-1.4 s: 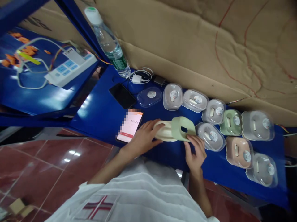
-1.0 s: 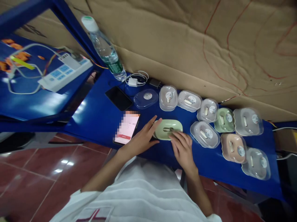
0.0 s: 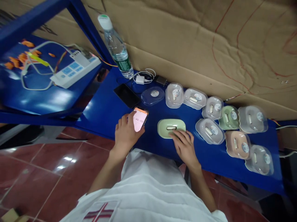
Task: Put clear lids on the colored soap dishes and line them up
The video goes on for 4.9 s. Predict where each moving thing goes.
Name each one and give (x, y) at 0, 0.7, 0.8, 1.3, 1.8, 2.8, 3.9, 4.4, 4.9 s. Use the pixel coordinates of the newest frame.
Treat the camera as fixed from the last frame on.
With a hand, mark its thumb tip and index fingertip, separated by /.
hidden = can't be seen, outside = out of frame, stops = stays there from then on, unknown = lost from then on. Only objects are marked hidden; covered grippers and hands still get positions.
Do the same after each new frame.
green oval soap dish: (171, 128) (171, 124) (172, 125) (172, 125) (173, 124) (176, 126) (157, 100) (154, 94) (159, 102)
clear oval lid: (153, 96) (153, 96) (153, 96) (156, 100) (174, 121) (177, 124) (157, 98) (154, 92) (160, 99)
smartphone with pink screen: (138, 120) (125, 107) stops
left hand: (141, 126)/(134, 112) (149, 109)/(143, 94) (156, 110)/(153, 94) (155, 109)/(154, 100) (168, 130)/(168, 121) (173, 135)/(180, 124) (155, 109)/(165, 100) (177, 102)/(177, 93) (159, 108)/(168, 91)
right hand: (175, 140)/(168, 134) (173, 136)/(168, 129) (173, 135)/(169, 129) (174, 136)/(171, 130) (176, 136)/(188, 123) (181, 136)/(189, 121) (182, 135)/(179, 126) (193, 104)/(194, 91) (169, 108)/(166, 88)

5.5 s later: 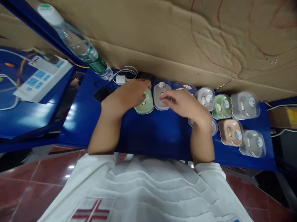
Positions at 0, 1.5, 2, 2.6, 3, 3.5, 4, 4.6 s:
green oval soap dish: (144, 102) (146, 94) (140, 94) stops
lavender oval soap dish: hidden hidden (184, 100) (179, 105) (176, 104) stops
cream oval soap dish base: hidden hidden hidden (171, 113) (172, 115) (173, 115) (172, 115) (171, 119)
lavender square soap dish: (205, 99) (205, 99) (205, 99) (205, 99) (203, 99) (201, 100) (203, 98) (198, 94)
left hand: (142, 92)/(149, 88) (145, 104)/(147, 98) (164, 122)/(165, 121) (170, 125)/(170, 124) (169, 126)/(174, 123) stops
right hand: (165, 100)/(159, 99) (171, 98)/(163, 91) (186, 110)/(183, 100) (176, 116)/(177, 110) (200, 106)/(202, 96) (212, 103)/(210, 99) (197, 104)/(198, 101) (195, 99)/(196, 92)

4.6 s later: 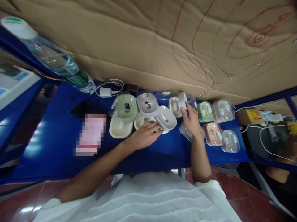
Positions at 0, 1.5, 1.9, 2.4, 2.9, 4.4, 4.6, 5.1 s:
cream oval soap dish base: (162, 129) (167, 126) (167, 126) (167, 126) hidden hidden hidden hidden
lavender square soap dish: (183, 103) (183, 110) stops
cream square soap dish base: (174, 107) (172, 101) (172, 101) (172, 101) (172, 101) (172, 101) (172, 101) hidden
lavender oval soap dish: (187, 131) (176, 146) (174, 138) (154, 147) stops
cream oval soap dish base: hidden hidden (172, 151) (167, 158) (151, 104) (141, 105) stops
large peach wavy soap dish: (213, 134) (213, 134) (213, 134) (212, 131) (196, 130) (159, 88) stops
large clear lid: (215, 134) (215, 134) (215, 134) (214, 131) (197, 130) (161, 112) stops
large clear lid: (225, 110) (225, 110) (225, 110) (225, 110) (225, 110) (225, 110) (225, 110) (233, 110)
left hand: (158, 135)/(162, 132) (166, 146)/(168, 145) (167, 147)/(177, 146) (163, 170)/(170, 155) (155, 118)/(154, 101) (139, 110)/(138, 100) (150, 123)/(154, 116) (163, 141)/(167, 118)
right hand: (181, 108)/(181, 101) (179, 146)/(177, 138) (178, 146)/(174, 138) (203, 134)/(213, 127) (196, 136)/(198, 128) (217, 107)/(239, 102) (215, 114)/(233, 107) (224, 115)/(234, 107)

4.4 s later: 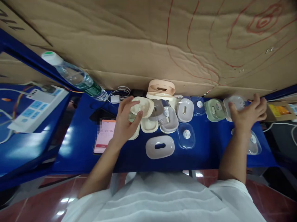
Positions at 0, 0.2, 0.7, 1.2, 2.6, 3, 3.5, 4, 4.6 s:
large gray wavy soap dish: (233, 106) (234, 107) (237, 107) (131, 99) (194, 121) stops
large clear lid: (235, 104) (237, 106) (244, 105) (177, 97) (211, 136) stops
large cream wavy base: hidden hidden (225, 107) (144, 113) (133, 97) stops
green wavy soap dish: (215, 110) (215, 110) (215, 110) (215, 110) (215, 110) (215, 109) (215, 111) (209, 102) (140, 112)
clear square lid: (217, 109) (217, 109) (217, 109) (217, 109) hidden (216, 107) (217, 109) (214, 103) (160, 102)
small cream wavy base: hidden hidden hidden hidden hidden hidden hidden (201, 98) (145, 130)
left hand: (142, 113)/(141, 103) (153, 124)/(157, 117) (165, 141)/(167, 118) (139, 102)/(116, 80) (129, 98)/(122, 86) (131, 101)/(125, 91) (131, 106)/(131, 100) (146, 120)/(144, 109) (135, 127)/(128, 101)
right hand: (227, 103)/(255, 96) (226, 111)/(248, 102) (234, 111)/(248, 101) (172, 106)/(178, 86) (202, 102)/(204, 92) (207, 110)/(215, 103) (208, 117)/(220, 109) (202, 115)/(224, 98) (160, 110)/(164, 89)

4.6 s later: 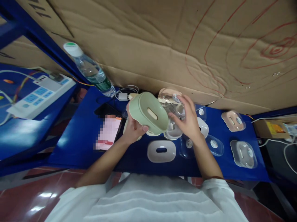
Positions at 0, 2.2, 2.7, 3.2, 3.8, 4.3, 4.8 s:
green wavy soap dish: (149, 113) (190, 108) stops
small cream wavy base: (149, 131) (151, 97) (147, 96) (147, 96) (147, 96) (147, 96) hidden
small peach wavy soap dish: (233, 121) (228, 121) (216, 119) (213, 118) (226, 117) (178, 127) (214, 119)
clear square lid: (236, 120) (236, 121) (207, 115) (171, 100) stops
small cream wavy base: hidden hidden hidden hidden (219, 119) (167, 133) (151, 88)
left hand: (146, 127)/(139, 101) (166, 114)/(169, 102) (178, 131)/(184, 123) (168, 140)/(174, 139) (173, 149)/(180, 141) (174, 146)/(164, 118) (160, 108)/(151, 78)
right hand: (170, 114)/(176, 95) (228, 123)/(238, 118) (202, 124)/(209, 106) (209, 117)/(214, 113) (229, 121)/(225, 119) (185, 142)/(181, 134) (210, 122)/(210, 120)

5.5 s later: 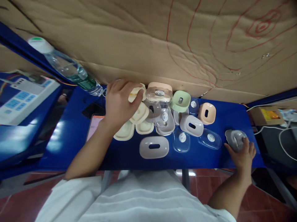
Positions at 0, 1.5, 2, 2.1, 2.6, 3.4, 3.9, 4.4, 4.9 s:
cream oval soap dish base: (124, 131) (124, 131) (124, 131) (124, 131) (124, 131) (124, 131) (124, 131) (124, 131) (123, 140)
large gray wavy soap dish: (236, 140) (148, 89) (157, 85) (162, 84) (180, 93) stops
large clear lid: (239, 140) (171, 96) hidden hidden hidden hidden hidden hidden hidden
large cream wavy base: hidden (146, 99) (149, 94) (153, 97) (135, 88) (129, 89) stops
left hand: (141, 92)/(143, 88) (149, 95)/(141, 70) (150, 101)/(144, 71) (149, 98)/(147, 77) (128, 81)/(129, 76) (153, 147)/(162, 139) (140, 156)/(143, 149) (134, 154)/(138, 146) (127, 153)/(131, 148)
right hand: (226, 143)/(246, 136) (166, 106)/(167, 86) (168, 100)/(164, 89) (171, 98)/(168, 88) (193, 106)/(194, 95) (172, 141)/(168, 134) (171, 151)/(166, 148) (172, 153)/(168, 149) (156, 159)/(153, 152)

